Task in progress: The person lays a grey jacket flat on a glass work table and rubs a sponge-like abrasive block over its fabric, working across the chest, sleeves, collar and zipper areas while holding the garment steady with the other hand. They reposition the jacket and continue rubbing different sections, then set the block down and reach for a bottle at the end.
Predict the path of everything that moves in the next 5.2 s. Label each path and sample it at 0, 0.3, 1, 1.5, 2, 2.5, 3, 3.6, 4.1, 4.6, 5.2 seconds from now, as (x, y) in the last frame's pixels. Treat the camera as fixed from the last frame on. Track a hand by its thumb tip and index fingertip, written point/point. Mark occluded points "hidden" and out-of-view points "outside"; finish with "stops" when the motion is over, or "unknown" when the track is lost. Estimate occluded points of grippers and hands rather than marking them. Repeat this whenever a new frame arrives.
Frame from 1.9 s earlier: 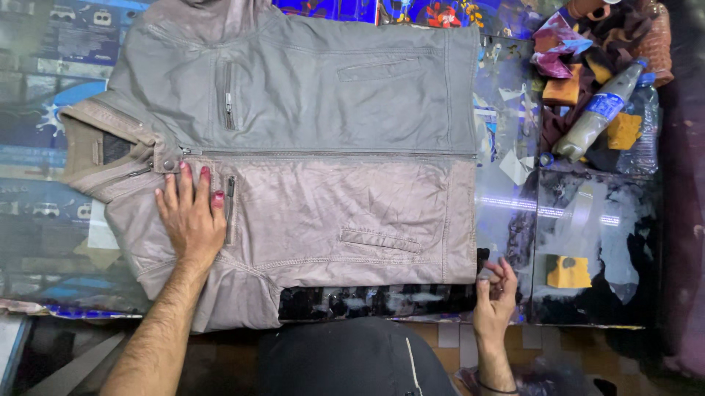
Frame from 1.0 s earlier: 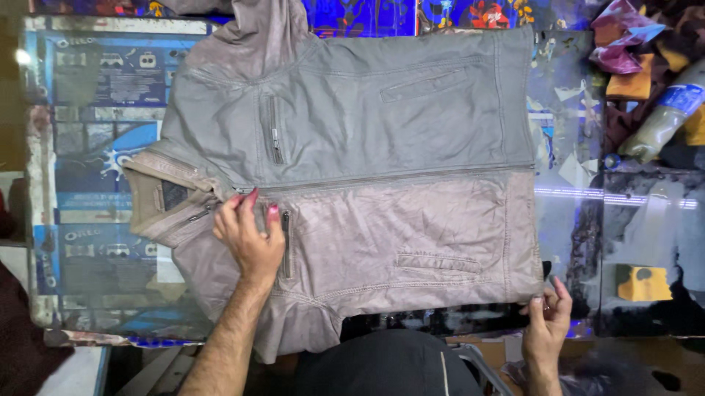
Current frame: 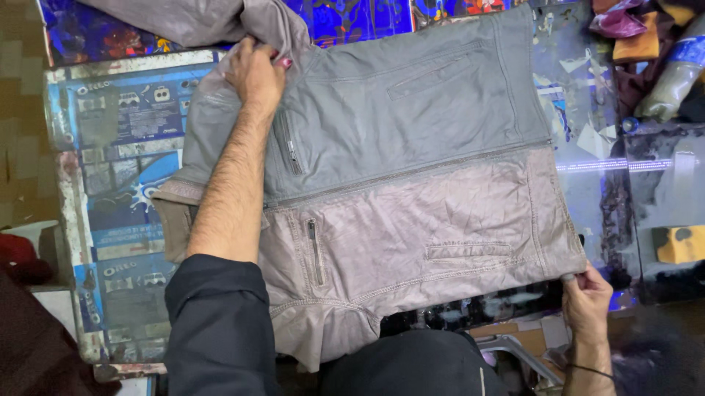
grey leather jacket: (369, 187) (360, 186) (356, 146) (367, 145) (368, 146) (359, 194) (379, 182) stops
yellow sponge block with grey stain: (683, 244) (683, 244) (683, 244) (683, 244) (683, 244) (683, 244) outside outside outside outside (433, 142)
left hand: (289, 61)/(274, 47) (268, 50)/(261, 45) outside (272, 181)/(254, 164) (277, 281)/(217, 272) (277, 310)/(237, 293) (399, 281)/(378, 258) (396, 275)/(379, 261) (402, 275)/(385, 256) (397, 264)/(382, 242) (404, 233)/(400, 204)
right hand: (563, 266)/(566, 254) (553, 258)/(546, 258) (575, 239)/(592, 236) (593, 244)/(598, 240) (596, 244)/(601, 238) (627, 273)/(658, 265) outside outside outside (696, 221)/outside (434, 157)/(431, 145)

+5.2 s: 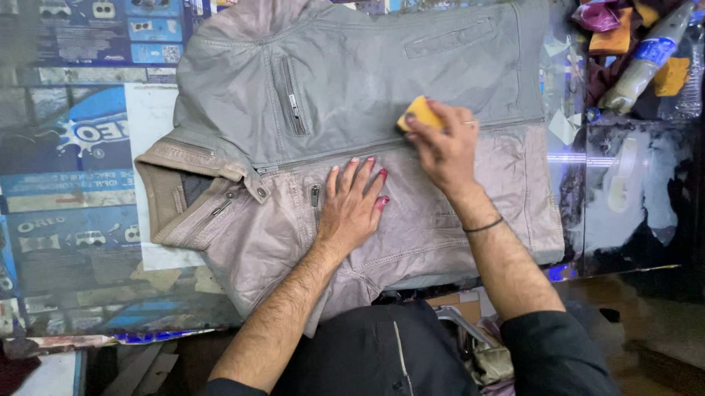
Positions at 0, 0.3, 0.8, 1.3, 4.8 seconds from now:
yellow sponge block with grey stain: (420, 117) (398, 124) (436, 115) (432, 123) (391, 70)
left hand: (385, 203)/(383, 174) (381, 199)/(379, 170) (378, 200)/(377, 170) (336, 197)/(341, 179) (269, 80)/(249, 23)
right hand: (420, 131)/(421, 118) (405, 124)/(398, 114) (410, 125)/(414, 113) (393, 128)/(399, 116) (361, 69)/(362, 56)

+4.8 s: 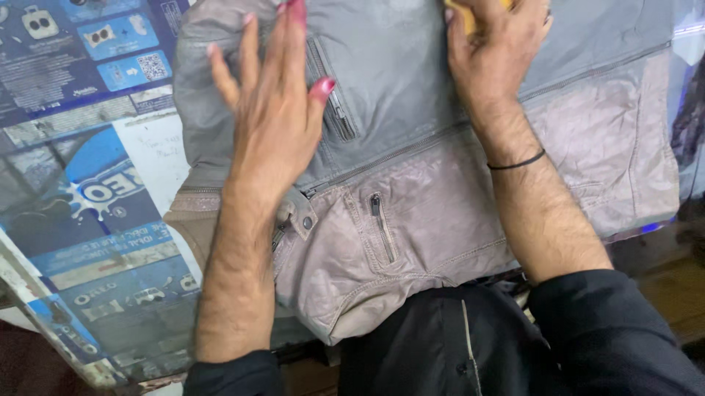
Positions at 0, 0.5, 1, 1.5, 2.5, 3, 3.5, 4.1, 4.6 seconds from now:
grey leather jacket: (424, 143) (424, 143) (424, 143) (424, 143) (424, 143) (424, 143) (471, 121) (489, 119) (486, 97)
yellow sponge block with grey stain: (471, 13) (471, 26) (470, 39) (470, 53) outside outside stops
left hand: (327, 87)/(288, 11) (282, 221)/(272, 195) (283, 220)/(274, 195) (286, 219)/(276, 195) (302, 216)/(288, 192) (457, 297)/(445, 291) (494, 295)/(495, 273) (519, 297)/(518, 290) (489, 273)/(469, 271)
right hand: (442, 32)/(444, 14) (405, 12)/(412, 28) unknown

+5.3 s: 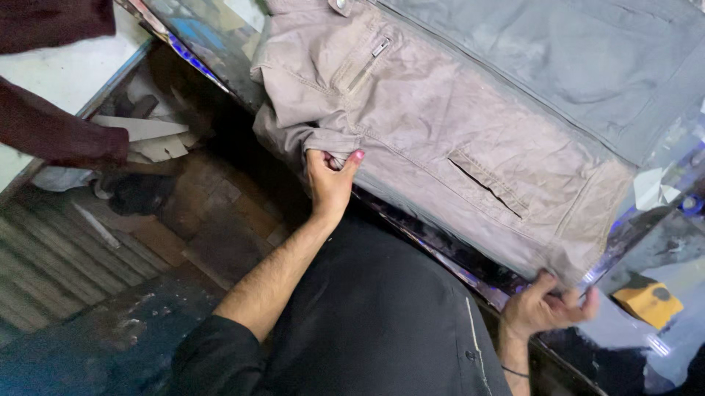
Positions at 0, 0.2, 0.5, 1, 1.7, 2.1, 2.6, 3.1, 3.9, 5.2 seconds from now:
grey leather jacket: (485, 82) (484, 86) (464, 108) (423, 56) stops
yellow sponge block with grey stain: (649, 304) (649, 304) (649, 304) (649, 304) outside outside (704, 278) (680, 280) (623, 162) (602, 176)
left hand: (360, 156)/(335, 146) (359, 162)/(332, 159) (352, 168)/(328, 160) (451, 241)/(455, 213) (572, 239)/(596, 189) (576, 238)/(598, 189) (572, 239)/(594, 191) (548, 194)/(567, 170) (535, 187)/(576, 146) (535, 188)/(577, 145)
right hand: (538, 267)/(583, 273) (524, 270)/(582, 278) (479, 263)/(537, 253) (474, 278)/(529, 263) (652, 299)/(681, 298) outside (668, 284)/(689, 278) (632, 278)/(652, 271) (590, 181)/(584, 166) (576, 190)/(566, 177)

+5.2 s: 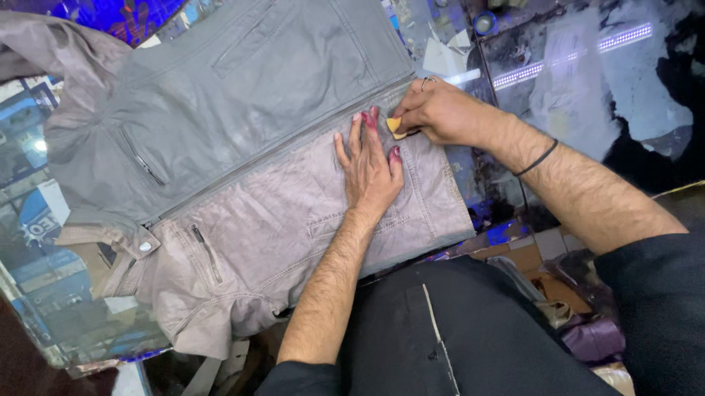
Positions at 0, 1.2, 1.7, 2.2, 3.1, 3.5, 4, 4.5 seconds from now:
yellow sponge block with grey stain: (397, 126) (391, 82) (400, 128) (380, 87) (546, 170) (558, 158) (568, 154) hidden
left hand: (395, 156)/(368, 114) (388, 158)/(356, 119) (379, 162)/(349, 120) (374, 164)/(345, 121) (387, 197)/(366, 153) (402, 174)/(391, 136) outside outside
right hand: (415, 125)/(397, 128) (390, 103)/(387, 95) (405, 145)/(399, 137) (381, 105)/(377, 95) (527, 182)/(551, 169) (534, 170)/(577, 144) (543, 167)/(588, 145) (546, 88)/(549, 90)

